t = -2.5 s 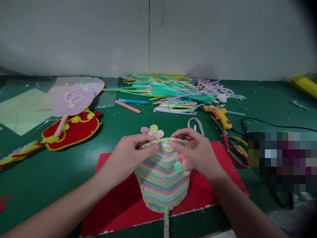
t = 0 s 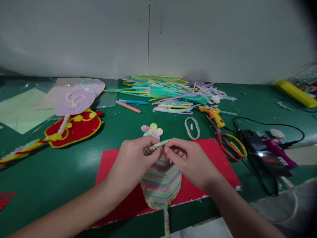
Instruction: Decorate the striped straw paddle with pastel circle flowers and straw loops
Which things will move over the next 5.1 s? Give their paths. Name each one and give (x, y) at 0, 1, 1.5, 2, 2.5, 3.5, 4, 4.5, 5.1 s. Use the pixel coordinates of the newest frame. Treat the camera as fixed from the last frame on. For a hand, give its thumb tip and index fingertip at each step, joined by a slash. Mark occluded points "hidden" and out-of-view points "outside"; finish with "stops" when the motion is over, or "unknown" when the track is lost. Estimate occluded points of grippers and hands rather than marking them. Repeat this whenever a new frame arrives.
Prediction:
striped pastel paddle: (161, 177) (160, 176) (161, 173) (163, 170) (163, 169) (163, 172) (162, 172) stops
small white tape backing strip: hidden hidden hidden (198, 141) hidden hidden hidden hidden (202, 147)
left hand: (158, 148)/(162, 150) (158, 148)/(162, 148) (158, 144)/(160, 144) (160, 142)/(159, 141) (161, 142)/(161, 141) (161, 143)/(162, 144) (163, 145)/(162, 143) (162, 145)/(161, 143) (160, 142)/(160, 142)
right hand: (167, 151)/(166, 158) (167, 151)/(164, 156) (180, 148)/(179, 153) (201, 142)/(198, 144) (178, 141)/(174, 138) (174, 142)/(174, 138) (174, 144)/(174, 143) (176, 142)/(174, 142) (182, 164)/(181, 155)

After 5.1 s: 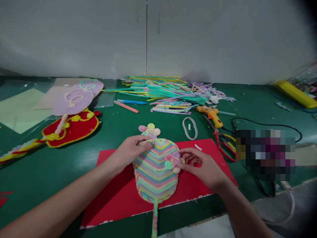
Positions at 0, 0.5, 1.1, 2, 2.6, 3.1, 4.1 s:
pastel circle flower: (174, 162) (179, 128) (155, 134) (160, 142) (162, 142) (162, 142) (165, 140)
small white tape backing strip: hidden (176, 128) (157, 134) (160, 142) (162, 142) (162, 144) (164, 140)
left hand: (156, 143)/(157, 142) (153, 138)/(156, 136) (152, 139)/(153, 131) (157, 145)/(153, 143) (158, 146)/(155, 144) (159, 146)/(154, 144) (154, 149)/(161, 141)
right hand: (178, 165)/(178, 155) (189, 138)/(187, 129) (171, 143)/(166, 135) (168, 144)/(162, 137) (168, 143)/(164, 138) (166, 148)/(161, 139) (168, 141)/(164, 140)

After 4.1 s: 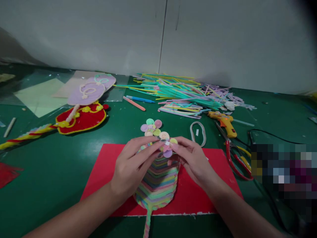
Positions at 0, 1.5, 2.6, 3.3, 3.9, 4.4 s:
pastel circle flower: (167, 144) (162, 143) stops
left hand: (155, 152)/(164, 144) (158, 149)/(161, 149) (155, 150)/(162, 148) (156, 151)/(161, 151) stops
right hand: (171, 145)/(167, 143) (167, 151)/(161, 139) (165, 151)/(162, 140) stops

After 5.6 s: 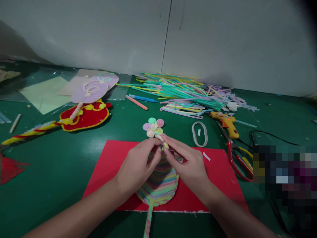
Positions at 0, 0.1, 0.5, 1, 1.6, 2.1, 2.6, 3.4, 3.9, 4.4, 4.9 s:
left hand: (159, 150)/(162, 147) (160, 150)/(163, 147) (161, 151)/(165, 147) (161, 151)/(163, 149) (159, 147)/(161, 146) (160, 147)/(162, 146) (164, 152)/(159, 155) (162, 143)/(161, 144) (162, 144)/(161, 144) (159, 143)/(162, 144) (161, 145)/(164, 145)
right hand: (167, 152)/(161, 137) (167, 151)/(162, 138) (168, 148)/(164, 139) (167, 148)/(163, 139) (168, 151)/(161, 138) (169, 147)/(165, 136) (167, 148)/(165, 142) (171, 146)/(164, 139) (171, 146)/(167, 137) (172, 145)/(171, 137) (169, 145)/(168, 139)

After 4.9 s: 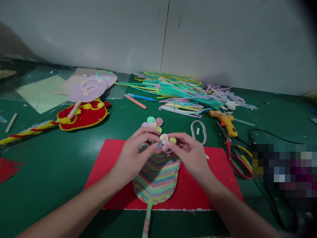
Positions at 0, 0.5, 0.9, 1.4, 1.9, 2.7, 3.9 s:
pastel circle flower: (165, 143) (164, 153) (163, 147) (164, 144) (161, 143) stops
left hand: (159, 143)/(163, 144) (158, 149)/(163, 150) (157, 144)/(157, 141) (161, 146)/(161, 139) (161, 145)/(161, 140) (160, 145)/(161, 143) (159, 144)/(162, 144)
right hand: (168, 144)/(167, 137) (168, 145)/(168, 147) (167, 145)/(166, 141) (167, 144)/(170, 138) (168, 145)/(165, 145) stops

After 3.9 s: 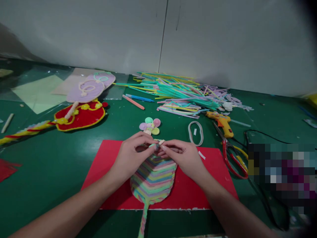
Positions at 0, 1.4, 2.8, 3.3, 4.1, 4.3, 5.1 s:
small white tape backing strip: hidden hidden hidden (160, 143) (157, 142) (155, 137) (172, 147)
left hand: (156, 145)/(159, 145) (156, 145)/(158, 145) (156, 145)/(158, 144) (153, 142)/(154, 138) (153, 141)/(154, 142) (150, 137)/(149, 137) (166, 146)/(168, 142)
right hand: (163, 148)/(160, 146) (163, 147)/(161, 146) (163, 147)/(160, 146) (164, 145)/(164, 139) (163, 145)/(163, 141) (165, 144)/(162, 141) (189, 157)/(175, 151)

